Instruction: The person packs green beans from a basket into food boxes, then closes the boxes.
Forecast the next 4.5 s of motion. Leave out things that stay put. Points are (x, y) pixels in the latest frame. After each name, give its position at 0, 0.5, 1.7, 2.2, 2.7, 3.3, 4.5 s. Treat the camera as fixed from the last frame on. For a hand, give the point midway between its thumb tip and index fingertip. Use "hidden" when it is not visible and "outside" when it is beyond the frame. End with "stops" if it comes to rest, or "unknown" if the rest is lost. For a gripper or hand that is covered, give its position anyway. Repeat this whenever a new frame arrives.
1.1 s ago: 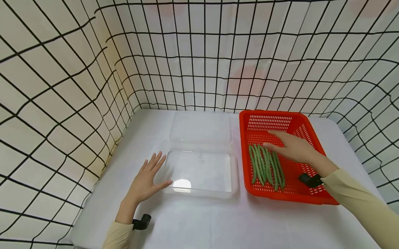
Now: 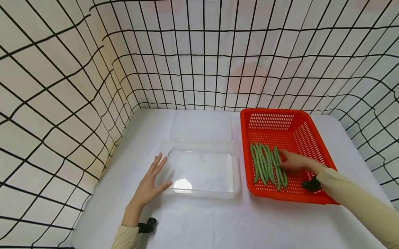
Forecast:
green bean: (281, 167) (281, 165) (191, 158) (180, 169) (183, 170) stops
green bean: (277, 166) (277, 166) (277, 166) (277, 166) (277, 166) (277, 166) (277, 155)
right hand: (279, 157) (281, 159) (195, 155) (184, 167) (198, 153) (276, 143) (275, 140)

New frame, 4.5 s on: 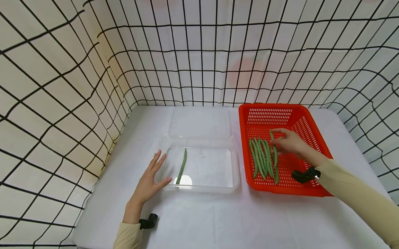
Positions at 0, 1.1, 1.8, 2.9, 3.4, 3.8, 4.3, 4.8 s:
green bean: (275, 149) (194, 168) (192, 164) stops
green bean: (276, 169) (276, 169) hidden (271, 163) (270, 149) (243, 141) (206, 156) (208, 167)
right hand: (273, 135) (193, 157) (225, 139) (268, 155) (270, 137) (244, 128) (208, 143) (209, 151)

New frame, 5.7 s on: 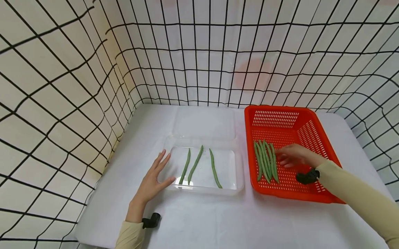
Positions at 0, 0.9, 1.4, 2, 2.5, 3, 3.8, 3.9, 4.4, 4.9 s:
green bean: (274, 163) (276, 154) (251, 143) (222, 159) (230, 170) stops
green bean: (271, 161) (271, 161) (271, 161) (271, 161) (271, 161) (271, 161) (272, 166) (272, 165) (272, 152) (261, 141)
right hand: (277, 153) (277, 145) (251, 134) (223, 151) (227, 146) (272, 139) (270, 158) (269, 159) (273, 149) (262, 139)

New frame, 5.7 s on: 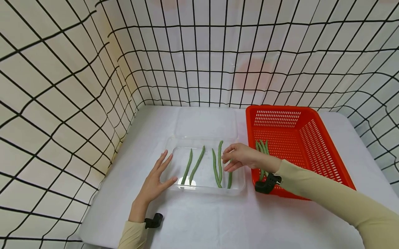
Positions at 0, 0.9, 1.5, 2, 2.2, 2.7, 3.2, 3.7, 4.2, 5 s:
green bean: (220, 161) (222, 170) stops
green bean: (270, 161) (270, 161) (269, 161) (275, 146) (273, 142) (242, 147) (224, 157) (219, 166) stops
right hand: (226, 156) (277, 152) (267, 158) (275, 144) (274, 139) (243, 143) (227, 153) (247, 140) (270, 149) (261, 158)

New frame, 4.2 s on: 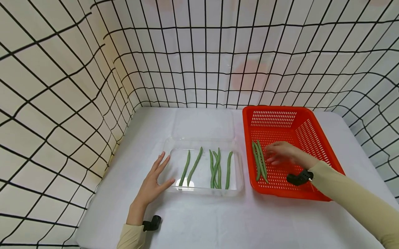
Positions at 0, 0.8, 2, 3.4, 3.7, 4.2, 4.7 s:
green bean: (262, 159) (259, 159) (229, 153) (199, 169) stops
right hand: (267, 149) (258, 158) (231, 149) (269, 145) (271, 154) (259, 156) (257, 154)

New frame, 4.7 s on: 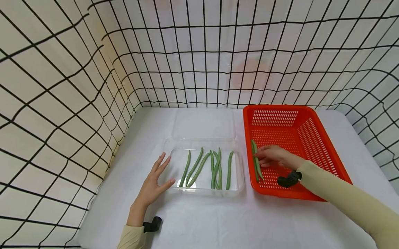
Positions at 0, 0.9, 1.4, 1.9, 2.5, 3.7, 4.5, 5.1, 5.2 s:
green bean: (256, 160) (236, 147) (212, 162) (206, 170) stops
green bean: (255, 165) (255, 165) (255, 165) (255, 165) (255, 165) (256, 155) (233, 150) (211, 164) (208, 169)
right hand: (258, 154) (237, 141) (215, 154) (232, 142) (268, 147) (257, 150) (234, 145) (219, 156) (220, 155)

